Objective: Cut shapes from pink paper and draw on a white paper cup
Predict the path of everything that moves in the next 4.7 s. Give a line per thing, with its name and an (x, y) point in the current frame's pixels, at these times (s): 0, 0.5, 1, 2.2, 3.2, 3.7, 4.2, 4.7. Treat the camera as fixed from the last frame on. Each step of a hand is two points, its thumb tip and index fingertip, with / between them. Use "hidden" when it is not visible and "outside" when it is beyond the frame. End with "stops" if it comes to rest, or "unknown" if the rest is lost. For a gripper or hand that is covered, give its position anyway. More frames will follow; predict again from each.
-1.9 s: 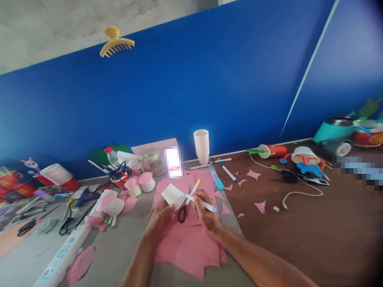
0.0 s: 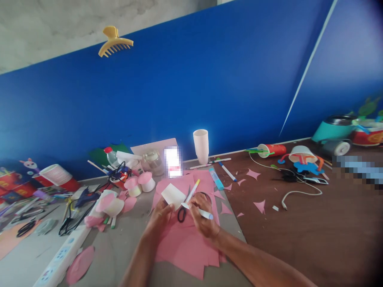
white marker with lavender cap: (198, 210) (202, 204) (201, 205) (198, 205) (197, 208) (201, 203) (196, 207) (202, 202)
left hand: (175, 203)/(178, 190) (175, 203)/(178, 191) (176, 203)/(179, 193) (177, 206)/(179, 198) (178, 206)/(179, 197) (175, 204)/(178, 198) (177, 206)/(177, 197) (176, 204)/(177, 192)
right hand: (191, 201)/(191, 212) (195, 194)/(195, 205) (195, 197)/(195, 207) (190, 197)/(191, 202) (189, 201)/(188, 204) (194, 197)/(194, 204) (188, 201)/(188, 205) (194, 196)/(195, 203)

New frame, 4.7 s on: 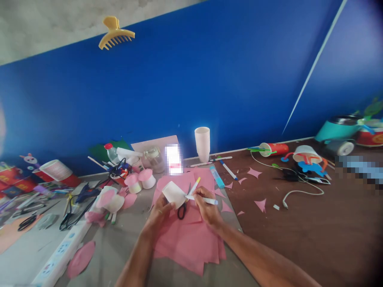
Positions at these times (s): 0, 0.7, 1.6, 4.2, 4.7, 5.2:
white marker with lavender cap: (202, 199) (196, 207) (195, 207) (195, 208) (202, 199) (200, 200)
right hand: (195, 194)/(196, 201) (189, 200)/(187, 204) (188, 200)/(187, 204) (188, 202)/(187, 208) (193, 192)/(193, 194) (190, 193)/(191, 196)

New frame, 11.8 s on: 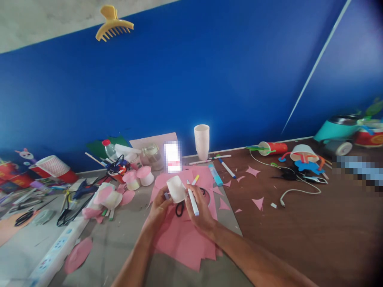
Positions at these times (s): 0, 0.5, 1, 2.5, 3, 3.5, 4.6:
white marker with lavender cap: (193, 201) (192, 199) (192, 200) (179, 229) (179, 230) (177, 225) (184, 223)
left hand: (174, 198)/(173, 186) (173, 197)/(172, 187) (160, 188)/(158, 187) (157, 191)/(160, 193) (157, 190)/(158, 194) unknown
right hand: (188, 196)/(184, 186) (188, 196)/(184, 185) (188, 196)/(183, 187) (169, 237)/(164, 217) (169, 240)/(163, 219) (169, 235)/(163, 215) (174, 221)/(173, 227)

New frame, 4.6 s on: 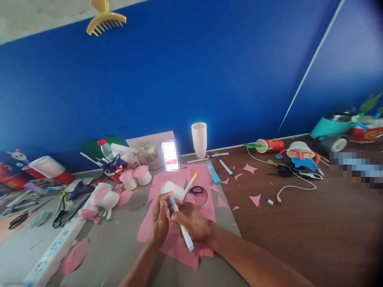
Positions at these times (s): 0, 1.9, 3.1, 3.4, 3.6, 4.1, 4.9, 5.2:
white marker with lavender cap: (181, 222) (198, 172) stops
white marker with yellow cap: (190, 184) (195, 186) (192, 185) (191, 186) (189, 187) (188, 192) (183, 196) (189, 187)
left hand: (165, 200)/(171, 196) (165, 192)/(159, 181) (165, 192)/(154, 181) (171, 199)/(171, 200) (179, 202)/(177, 197) (183, 205)/(184, 207) (179, 210)/(180, 219) (187, 201)/(182, 208)
right hand: (172, 220)/(171, 226) (193, 183)/(186, 182) (199, 173)/(199, 183) (199, 173)/(199, 183) (198, 173)/(198, 185) (177, 195)/(181, 205) (176, 195)/(180, 205) (181, 187)/(185, 199)

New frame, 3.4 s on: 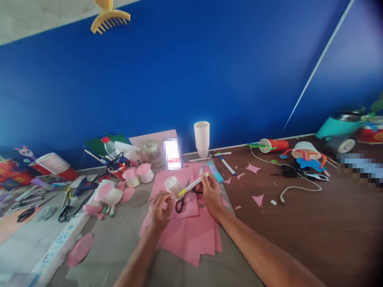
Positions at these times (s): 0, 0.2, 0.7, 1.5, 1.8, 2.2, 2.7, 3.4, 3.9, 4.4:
white marker with yellow cap: (193, 184) (192, 186) (192, 190) (188, 193) (193, 185) (191, 186) (192, 187) (193, 184) (195, 181) (202, 176)
left hand: (173, 197)/(172, 198) (181, 200)/(179, 195) (185, 203)/(186, 205) (180, 208)/(181, 217) (189, 199)/(184, 207) (185, 202)/(181, 213) (188, 201)/(187, 211) (192, 201)/(200, 203) (195, 200)/(199, 208) (189, 200)/(194, 212)
right hand: (201, 172)/(201, 182) (201, 172)/(200, 184) (179, 194)/(183, 203) (178, 193)/(182, 203) (183, 186)/(187, 197) (181, 187)/(187, 198) (183, 186)/(187, 196) (191, 182)/(190, 196) (193, 179)/(190, 194) (205, 167)/(196, 179)

